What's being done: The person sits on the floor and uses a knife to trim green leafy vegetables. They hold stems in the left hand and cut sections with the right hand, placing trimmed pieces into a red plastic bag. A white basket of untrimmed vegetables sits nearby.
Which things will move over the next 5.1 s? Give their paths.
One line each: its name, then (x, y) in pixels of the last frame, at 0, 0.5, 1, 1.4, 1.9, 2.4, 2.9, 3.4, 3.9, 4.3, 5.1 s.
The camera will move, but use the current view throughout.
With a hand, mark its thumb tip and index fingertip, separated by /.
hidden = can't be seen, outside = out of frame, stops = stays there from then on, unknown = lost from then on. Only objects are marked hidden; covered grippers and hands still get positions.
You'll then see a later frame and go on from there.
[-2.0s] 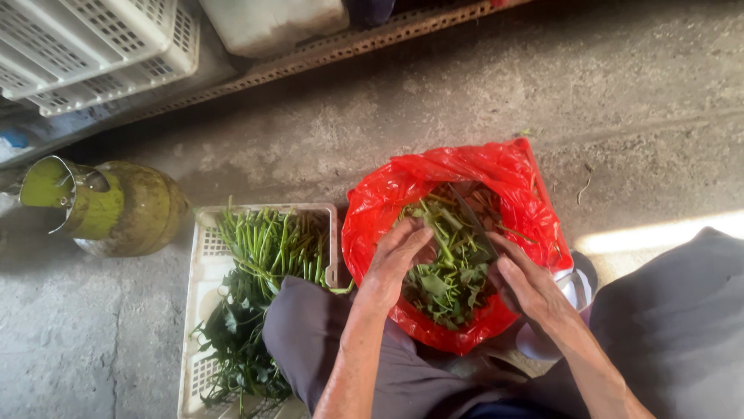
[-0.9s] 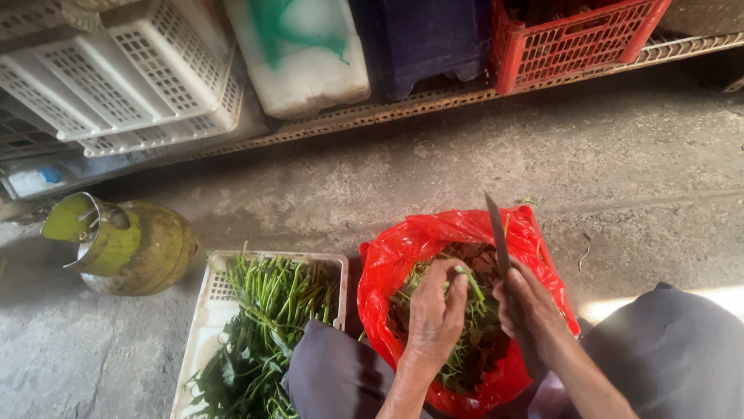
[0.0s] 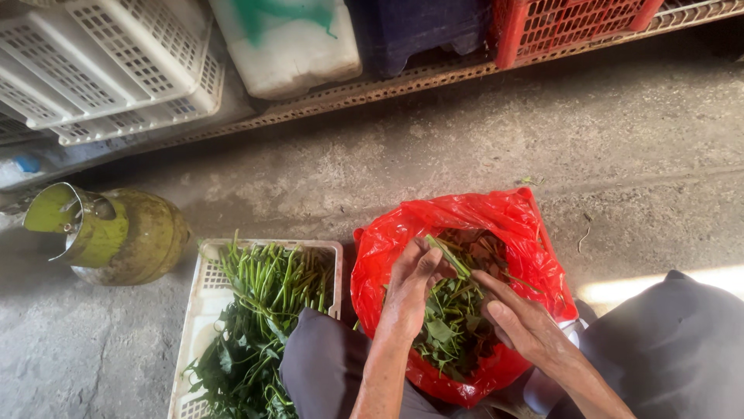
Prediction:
kitchen knife: (479, 287) (480, 291) (474, 287) (479, 285) (482, 275) (500, 276) (506, 280) (505, 285) (538, 258) (534, 263) (483, 308)
green vegetable stem: (449, 257) (462, 268) (462, 267) (469, 276) (491, 309) hidden hidden hidden hidden hidden hidden
left hand: (436, 250)/(442, 254) (451, 260)/(457, 267) (454, 261)/(462, 270) (461, 270)/(470, 278) (486, 291)/(484, 315) (414, 278)/(410, 281) (438, 308)/(445, 300) (438, 271)/(443, 268) (427, 261)/(435, 262) (427, 260)/(432, 259) (436, 258)/(436, 259)
right hand: (492, 304)/(478, 277) (490, 302)/(478, 277) (489, 300)/(483, 270) (487, 297)/(480, 266) (491, 278)/(478, 261) (511, 294)/(510, 271) (520, 298)/(517, 275) (515, 297)/(500, 276) (533, 274)/(530, 253) (536, 286)/(533, 265) (494, 321)/(483, 287)

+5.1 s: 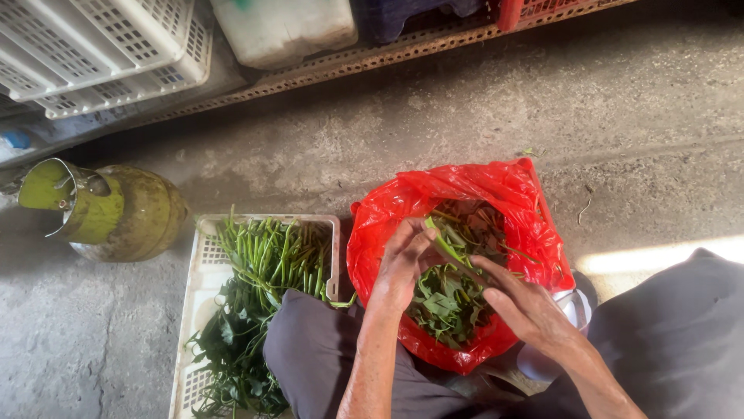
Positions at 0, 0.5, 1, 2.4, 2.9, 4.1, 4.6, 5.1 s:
kitchen knife: (480, 280) (477, 280) (479, 273) (475, 264) (479, 258) (495, 283) (510, 259) (503, 259)
green vegetable stem: (445, 242) (462, 254) (468, 250) (466, 248) (473, 261) hidden hidden hidden
left hand: (432, 230)/(433, 231) (450, 238)/(448, 243) (451, 240)/(458, 242) (464, 254)/(467, 240) (468, 273)/(468, 269) (418, 262)/(416, 252) (431, 251)/(429, 245) (430, 249)/(426, 250)
right hand: (490, 293)/(481, 259) (482, 288)/(477, 259) (489, 283)/(484, 252) (481, 275)/(480, 244) (485, 261)/(478, 246) (505, 297)/(500, 277) (519, 273)/(520, 252) (511, 272)/(509, 251)

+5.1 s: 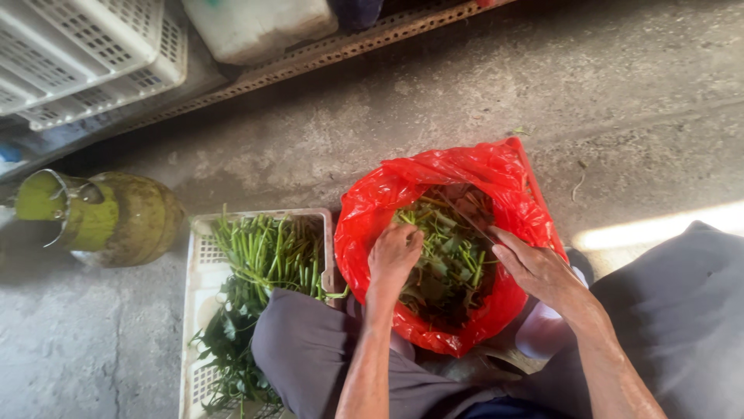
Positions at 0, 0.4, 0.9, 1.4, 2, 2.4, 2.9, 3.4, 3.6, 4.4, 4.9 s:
kitchen knife: (489, 239) (475, 246) (473, 273) (465, 290) (491, 256) (483, 243) (466, 253) (463, 261) (461, 260) (464, 258) (465, 253)
green vegetable stem: hidden hidden hidden hidden hidden (418, 235) (426, 232) (434, 230) (433, 230) (438, 238) (448, 235)
left hand: (419, 233)/(415, 234) (405, 230)/(423, 239) (391, 229)/(390, 220) (395, 231)/(393, 233) (418, 260)/(414, 263) (412, 232)/(419, 233) (452, 252)/(457, 249) (424, 228)/(436, 227) (424, 227)/(436, 227) (425, 225)/(437, 230) (441, 229)/(452, 236)
right hand: (497, 251)/(496, 230) (485, 256)/(472, 237) (476, 280)/(474, 260) (473, 303)/(466, 282) (501, 266)/(500, 249) (496, 257)/(485, 234) (474, 261)/(466, 232) (472, 275)/(467, 244) (471, 276)/(466, 246) (473, 270)/(467, 244) (474, 267)/(467, 243)

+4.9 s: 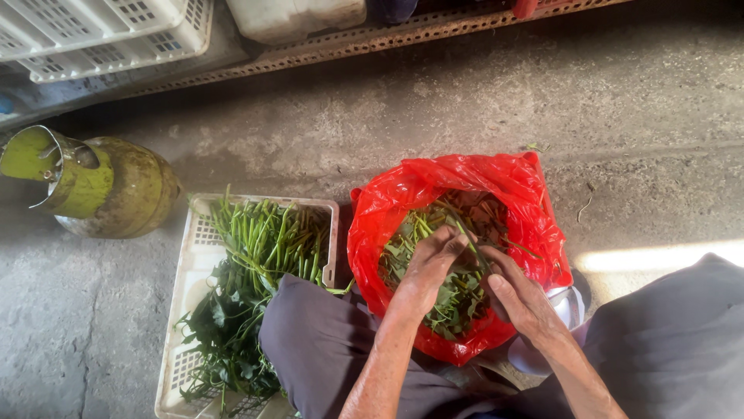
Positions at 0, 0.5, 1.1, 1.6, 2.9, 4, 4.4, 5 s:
kitchen knife: (482, 262) (479, 257) (487, 259) (492, 261) (526, 248) (500, 258) (477, 273) (475, 274)
green vegetable stem: (468, 242) (474, 242) (481, 248) (492, 293) hidden hidden hidden hidden
green vegetable stem: hidden hidden hidden hidden hidden (445, 246) (449, 233) (457, 237)
left hand: (463, 235)/(472, 244) (469, 246)/(469, 253) (477, 260)/(481, 253) (485, 277)/(478, 290) (428, 279)/(427, 286) (440, 241)/(439, 244) (440, 235)/(445, 233) (450, 237)/(455, 236)
right hand: (492, 276)/(484, 252) (490, 274)/(492, 248) (493, 271)/(493, 242) (500, 263)/(486, 251) (529, 264)/(530, 245) (508, 268)/(492, 246) (485, 288)/(479, 255) (482, 286)/(479, 254)

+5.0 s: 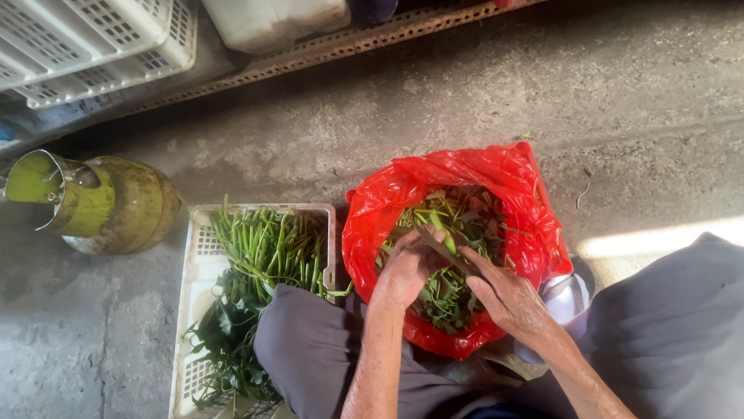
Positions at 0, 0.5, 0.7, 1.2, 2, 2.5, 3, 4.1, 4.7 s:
kitchen knife: (464, 269) (471, 260) (473, 259) (478, 259) (471, 259) (471, 259) (470, 258) (476, 255) (497, 247)
green vegetable stem: (444, 233) (451, 235) (451, 235) (458, 236) (463, 239) (457, 234) (463, 241) (482, 252) hidden
left hand: (437, 233)/(442, 232) (447, 235)/(448, 238) (447, 234)/(449, 237) (456, 240)/(458, 246) (459, 239)/(464, 248) (453, 236)/(467, 243) (458, 243)/(469, 246) (470, 260)/(475, 258) (400, 236)/(397, 243)
right hand: (471, 280)/(467, 249) (483, 273)/(474, 246) (485, 271)/(475, 246) (485, 268)/(476, 248) (480, 271)/(482, 242) (479, 272)/(480, 242) (478, 270)/(477, 242) (481, 257)/(478, 238) (497, 247)/(493, 228)

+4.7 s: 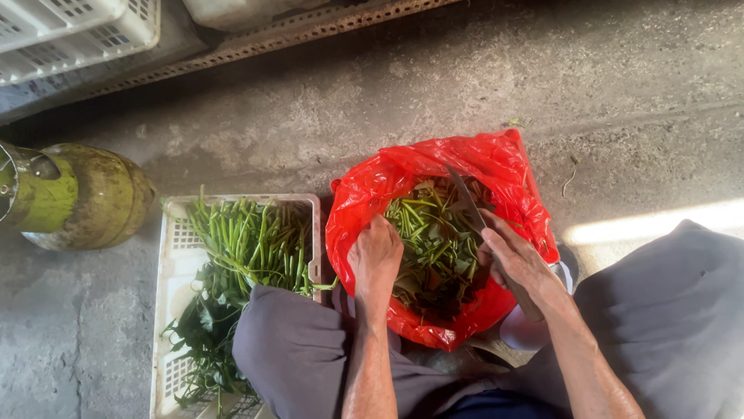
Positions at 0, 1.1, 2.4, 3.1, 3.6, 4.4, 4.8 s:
kitchen knife: (485, 233) (474, 242) (473, 240) (443, 257) (445, 252) (452, 245) (453, 239)
green vegetable stem: hidden (427, 213) (431, 228) (420, 223) (432, 225) (445, 226) (449, 227)
left hand: (386, 223)/(383, 231) (428, 221)/(430, 229) (432, 223)/(434, 230) (412, 214)/(407, 223) (427, 220)/(427, 229) (436, 218)/(446, 229) (441, 223)/(451, 223)
right hand: (485, 233)/(480, 213) (482, 253)/(472, 228) (479, 240)/(470, 218) (455, 271)/(449, 239) (456, 267)/(454, 233) (461, 259)/(462, 226) (463, 253)/(463, 223)

